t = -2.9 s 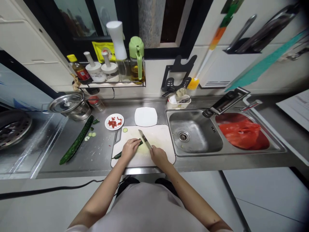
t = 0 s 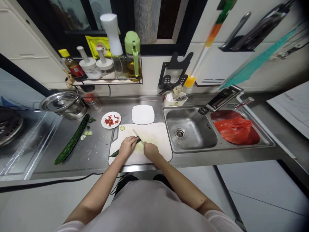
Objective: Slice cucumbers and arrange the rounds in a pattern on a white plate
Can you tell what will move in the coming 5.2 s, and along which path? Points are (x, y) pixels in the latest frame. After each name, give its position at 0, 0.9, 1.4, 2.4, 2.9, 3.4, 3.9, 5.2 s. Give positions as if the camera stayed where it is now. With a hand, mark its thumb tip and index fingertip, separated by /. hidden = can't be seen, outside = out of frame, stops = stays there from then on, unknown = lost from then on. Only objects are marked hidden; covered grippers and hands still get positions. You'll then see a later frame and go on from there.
kitchen knife with black handle: (141, 140) (142, 142) (142, 142) (142, 142) (142, 141) (149, 147) (154, 149) (155, 143)
left hand: (136, 141)/(139, 138) (137, 141)/(139, 139) (136, 141)/(139, 139) (137, 140)/(140, 139) (137, 141)/(140, 139) (138, 139)/(138, 131) (148, 147)/(149, 143) (124, 127)/(124, 126)
right hand: (147, 147)/(145, 147) (147, 148)/(146, 148) (148, 149)/(145, 148) (148, 148)/(145, 147) (147, 147)/(145, 146) (153, 152)/(152, 151) (156, 152)/(155, 146) (158, 148)/(159, 145)

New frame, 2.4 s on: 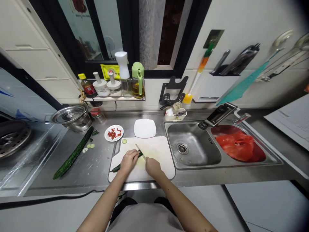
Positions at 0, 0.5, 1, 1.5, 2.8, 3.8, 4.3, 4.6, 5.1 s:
kitchen knife with black handle: (143, 156) (143, 155) (150, 161) (156, 164) (156, 158) (154, 158) (150, 156) (146, 155) (144, 155)
left hand: (138, 154)/(141, 153) (138, 155)/(141, 153) (140, 153)/(140, 145) (149, 161)/(150, 157) (126, 141)/(126, 139) (130, 151)/(131, 149) (137, 154)/(139, 152) stops
right hand: (149, 163)/(147, 162) (149, 162)/(146, 161) (155, 167)/(154, 166) (158, 168)/(157, 160) (160, 163)/(160, 160) (157, 162)/(158, 160) (153, 160)/(153, 161) (149, 160)/(150, 160) (148, 160)/(148, 161)

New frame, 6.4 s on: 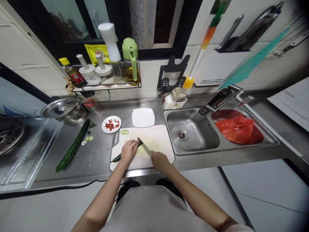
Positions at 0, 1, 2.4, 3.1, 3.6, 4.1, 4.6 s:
kitchen knife with black handle: (147, 150) (145, 148) (144, 148) (144, 147) (144, 146) (147, 151) (143, 146)
right hand: (153, 157)/(151, 155) (150, 153)/(148, 153) (151, 154)/(148, 153) (150, 154)/(148, 153) (150, 153)/(148, 153) (153, 157)/(151, 157) (149, 152)/(146, 151)

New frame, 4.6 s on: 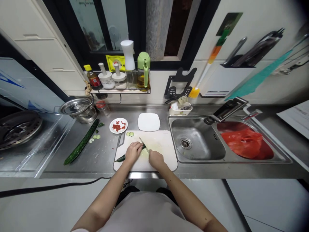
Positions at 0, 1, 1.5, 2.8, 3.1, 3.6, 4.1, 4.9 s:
kitchen knife with black handle: (147, 149) (152, 152) (154, 152) (162, 152) (161, 151) (161, 151) (158, 148) (157, 147)
round cucumber slice: hidden (144, 144) (143, 143) (134, 140) (134, 135) stops
left hand: (142, 146)/(143, 145) (139, 147)/(141, 145) (136, 145)/(136, 140) (132, 139)/(132, 138) (131, 135)/(132, 133) (132, 133)/(133, 132) (134, 134)/(134, 134) (133, 137)/(134, 136)
right hand: (152, 155)/(150, 154) (157, 156)/(155, 154) (158, 158)/(158, 148) (166, 159)/(166, 152) (166, 158)/(165, 151) (166, 157)/(165, 151) (163, 153)/(162, 148) (161, 151)/(160, 149)

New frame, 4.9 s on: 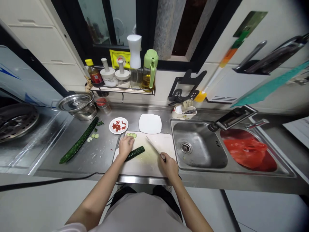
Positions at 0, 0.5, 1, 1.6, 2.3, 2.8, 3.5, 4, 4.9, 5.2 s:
kitchen knife with black handle: (157, 152) (153, 149) (149, 151) (147, 151) (148, 154) (150, 157) (148, 153) (150, 158) (147, 153) (146, 153)
left hand: (133, 139)/(134, 138) (140, 148)/(141, 147) (141, 149)/(143, 148) stops
right hand: (162, 156)/(161, 154) (156, 154)/(155, 155) (152, 156)/(152, 157) (150, 157)/(151, 157) (152, 160)/(151, 160) (155, 164)/(154, 164) (152, 160)/(151, 158) (155, 166)/(153, 164) (151, 160)/(149, 160) (151, 160)/(149, 160)

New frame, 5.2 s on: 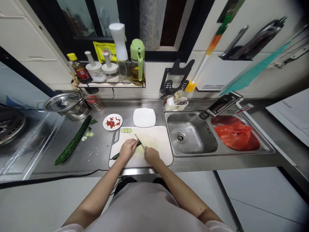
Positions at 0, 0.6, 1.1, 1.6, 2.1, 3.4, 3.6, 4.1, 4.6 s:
kitchen knife with black handle: (142, 146) (144, 148) (144, 148) (141, 144) (145, 148) (153, 150) (154, 151) (158, 148) (158, 148)
round cucumber slice: hidden hidden hidden hidden hidden (142, 143) (143, 145) (130, 133) (132, 131)
left hand: (137, 143)/(139, 141) (137, 143)/(139, 141) (137, 143)/(139, 141) (137, 143)/(139, 141) (137, 143)/(139, 141) (142, 143)/(142, 140) (142, 142)/(143, 142) (129, 131)/(128, 132) (130, 129)/(130, 130)
right hand: (148, 151)/(146, 151) (149, 155)/(148, 154) (149, 154)/(148, 154) (146, 149)/(144, 149) (149, 155)/(148, 155) (155, 156)/(154, 146) (156, 156)/(154, 147) (164, 155)/(163, 147) (163, 154)/(162, 147)

